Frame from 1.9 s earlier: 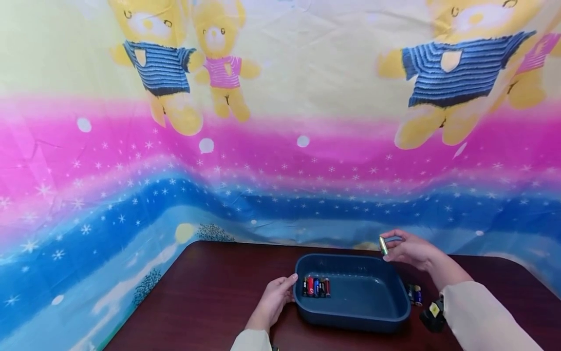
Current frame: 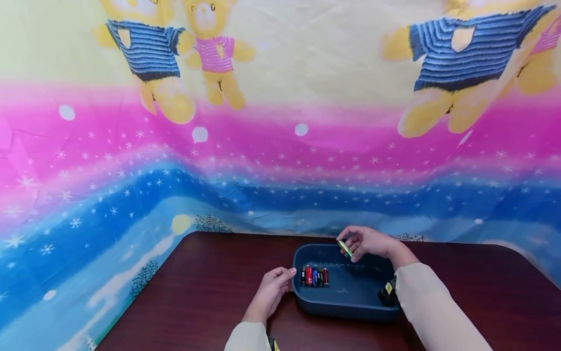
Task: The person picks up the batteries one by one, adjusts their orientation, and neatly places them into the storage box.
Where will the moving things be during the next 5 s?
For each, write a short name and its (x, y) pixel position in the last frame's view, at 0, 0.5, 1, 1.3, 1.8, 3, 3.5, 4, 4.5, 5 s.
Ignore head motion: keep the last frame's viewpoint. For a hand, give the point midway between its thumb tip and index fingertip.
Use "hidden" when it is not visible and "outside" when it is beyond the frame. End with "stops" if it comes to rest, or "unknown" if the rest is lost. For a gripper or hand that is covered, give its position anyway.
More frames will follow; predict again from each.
yellow-green battery: (345, 249) (340, 266) (337, 275) (333, 276) stops
right hand: (348, 251) (343, 268) (340, 274) (336, 276) (335, 278) (333, 275) (334, 274) (347, 255) (397, 252) (413, 267)

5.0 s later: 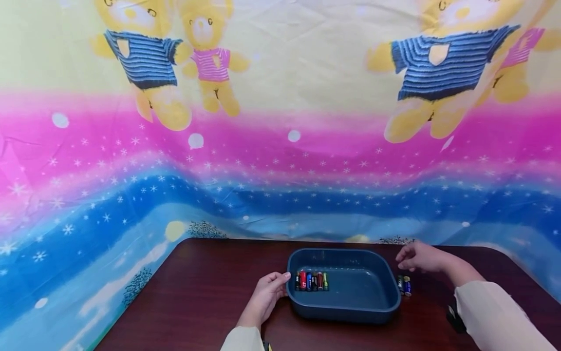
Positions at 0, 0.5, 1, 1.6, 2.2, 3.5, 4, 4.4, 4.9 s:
blue battery with gold top: (408, 286) (408, 286) (407, 285) (407, 284) (408, 282) (409, 269) (405, 263) (402, 257) (395, 253)
right hand: (402, 266) (407, 275) (413, 285) (411, 288) (413, 287) (412, 272) (409, 266) (405, 259) (398, 255)

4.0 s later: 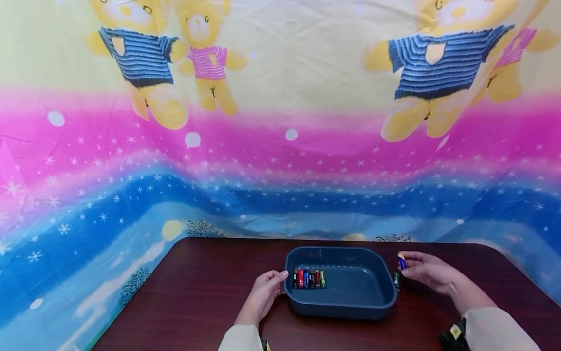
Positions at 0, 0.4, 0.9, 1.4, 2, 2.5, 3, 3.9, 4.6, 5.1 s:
blue battery with gold top: (401, 261) (399, 256) (392, 252) (387, 248) (373, 242) (364, 238) (357, 233) (342, 252) (336, 269) (330, 276)
right hand: (405, 264) (402, 258) (395, 253) (390, 250) (376, 244) (369, 239) (360, 233) (346, 253) (340, 270) (332, 276)

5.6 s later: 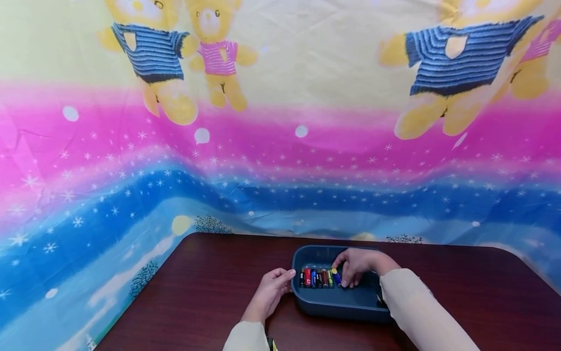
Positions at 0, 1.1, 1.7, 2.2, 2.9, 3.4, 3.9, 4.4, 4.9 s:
right hand: (339, 276) (341, 268) (366, 239) (392, 244) (411, 265) (416, 277) (414, 285) stops

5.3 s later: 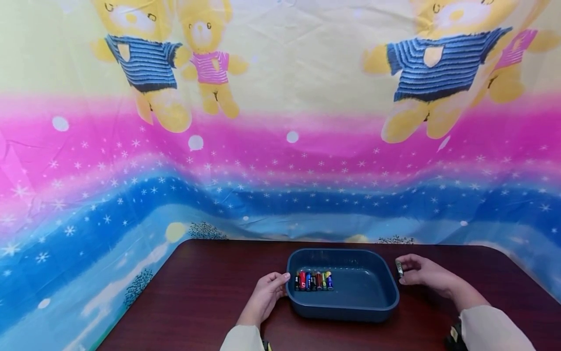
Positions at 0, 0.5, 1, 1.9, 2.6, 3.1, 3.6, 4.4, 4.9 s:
dark green and silver battery: (400, 270) (399, 265) (397, 262) (396, 259) (392, 251) (384, 247) (375, 243) (357, 231) (346, 232)
right hand: (403, 271) (402, 265) (400, 263) (399, 259) (397, 251) (389, 248) (380, 243) (361, 232) (349, 231)

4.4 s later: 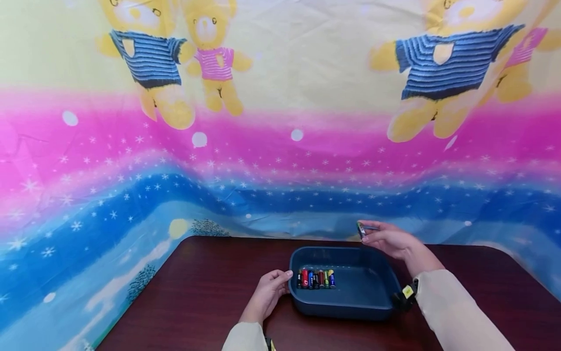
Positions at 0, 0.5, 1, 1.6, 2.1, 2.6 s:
dark green and silver battery: (361, 230) (349, 231) (345, 242) (342, 261) (341, 275) (338, 279)
right hand: (365, 231) (353, 230) (349, 242) (347, 264) (343, 274) (339, 279)

